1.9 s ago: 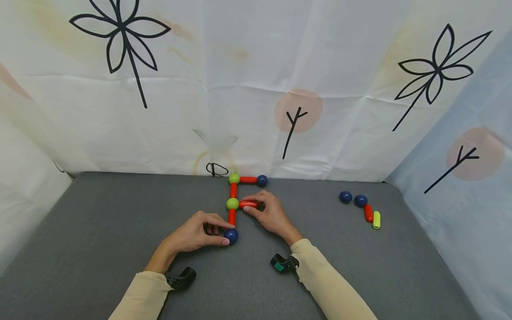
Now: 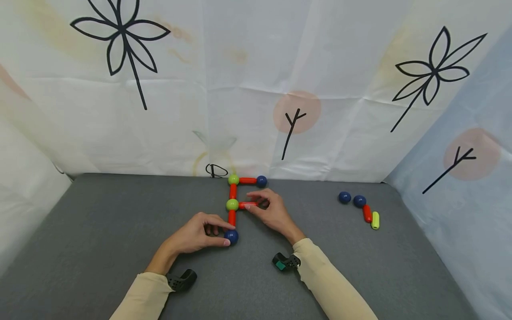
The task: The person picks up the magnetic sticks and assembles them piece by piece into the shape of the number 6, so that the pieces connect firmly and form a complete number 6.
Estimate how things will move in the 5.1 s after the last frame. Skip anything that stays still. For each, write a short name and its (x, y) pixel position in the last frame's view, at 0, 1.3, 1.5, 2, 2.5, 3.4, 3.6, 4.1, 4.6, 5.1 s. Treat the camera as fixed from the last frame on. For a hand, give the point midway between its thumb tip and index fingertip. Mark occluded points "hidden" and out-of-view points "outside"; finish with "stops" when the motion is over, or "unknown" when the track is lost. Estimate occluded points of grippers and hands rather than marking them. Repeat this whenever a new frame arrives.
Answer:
blue magnetic ball: (344, 197) (344, 197) (344, 197) (345, 198) (345, 198) (306, 202) (293, 205) (272, 205) (265, 205) (264, 205)
right hand: (245, 202) (327, 193) (340, 192) (346, 194) (344, 195) (305, 201) (291, 204) (268, 205) (261, 204) (260, 205)

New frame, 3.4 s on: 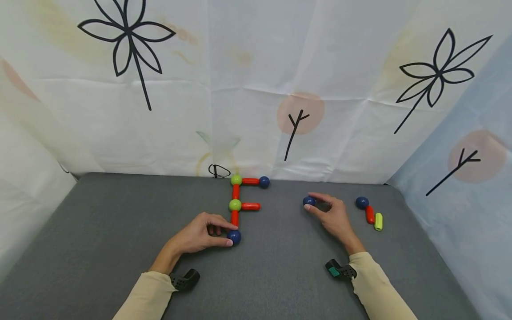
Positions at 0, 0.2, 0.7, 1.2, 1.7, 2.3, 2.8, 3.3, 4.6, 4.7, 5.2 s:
blue magnetic ball: (309, 203) (296, 205) (275, 206) (267, 205) stops
right hand: (308, 202) (294, 205) (271, 206) (264, 205) (263, 206) (263, 207) (262, 206) (274, 201) (383, 213) (383, 215) (384, 220)

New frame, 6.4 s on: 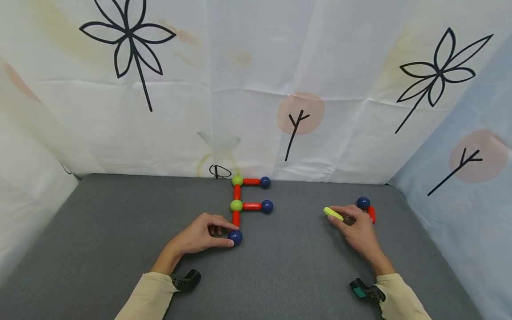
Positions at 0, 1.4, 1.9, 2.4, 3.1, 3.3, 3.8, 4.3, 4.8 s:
yellow-green magnetic stick: (334, 214) (254, 238) stops
right hand: (330, 214) (246, 240) (245, 241) (246, 239) (249, 235) (256, 228) (290, 201) (331, 194) (373, 203)

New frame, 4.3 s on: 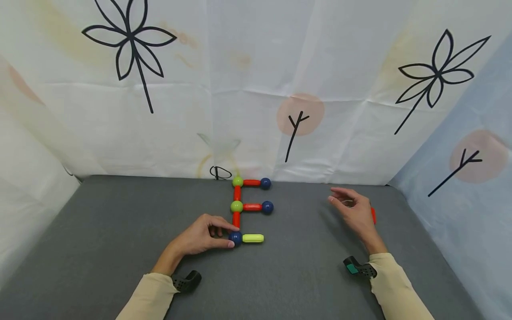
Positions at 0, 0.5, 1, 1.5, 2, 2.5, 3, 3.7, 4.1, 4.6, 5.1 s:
red magnetic stick: (374, 216) (374, 216) (373, 213) (361, 213) (343, 211) (337, 212) (332, 212) (329, 213) (325, 212) (323, 215) (323, 220)
blue magnetic ball: (363, 204) (363, 204) (363, 204) (356, 205) (338, 203) (331, 202) (324, 203) (316, 214) (314, 217) (310, 216) (308, 216)
right hand: (331, 195) (373, 204) (373, 213) (363, 213) (345, 212) (338, 212) (332, 213) (327, 214) (322, 213) (316, 219) (314, 221)

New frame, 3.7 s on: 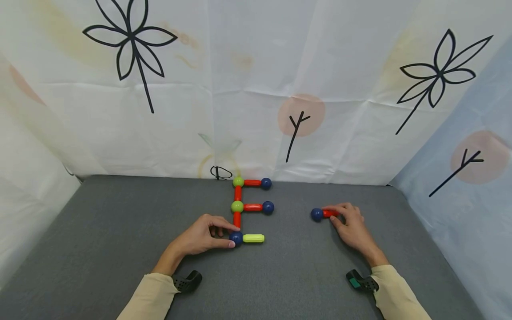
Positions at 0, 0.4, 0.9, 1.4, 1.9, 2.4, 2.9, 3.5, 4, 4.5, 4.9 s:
red magnetic stick: (330, 213) (326, 212) (325, 215) (324, 221) (329, 222) (334, 220) (333, 217) (311, 209) (286, 217) (275, 221) (272, 222)
blue magnetic ball: (317, 214) (315, 217) (311, 216) (309, 216) (313, 221) (308, 242) stops
right hand: (327, 214) (323, 213) (317, 219) (315, 221) (322, 221) (328, 219) (330, 218) (308, 207) (283, 216) (272, 219) (269, 219)

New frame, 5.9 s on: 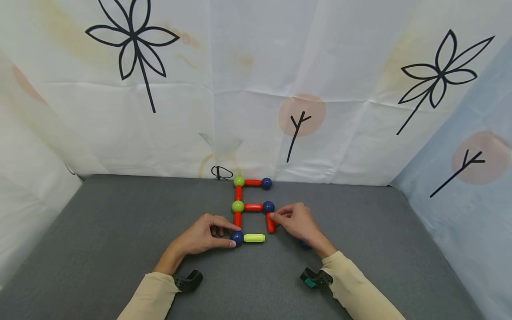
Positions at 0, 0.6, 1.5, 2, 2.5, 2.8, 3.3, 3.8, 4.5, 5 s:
blue magnetic ball: (309, 242) (309, 242) (308, 242) (288, 234) (274, 237) stops
right hand: (272, 218) (285, 217) (308, 243) (287, 236) (273, 240) (270, 241) (273, 238) (273, 211) (267, 208) (267, 207)

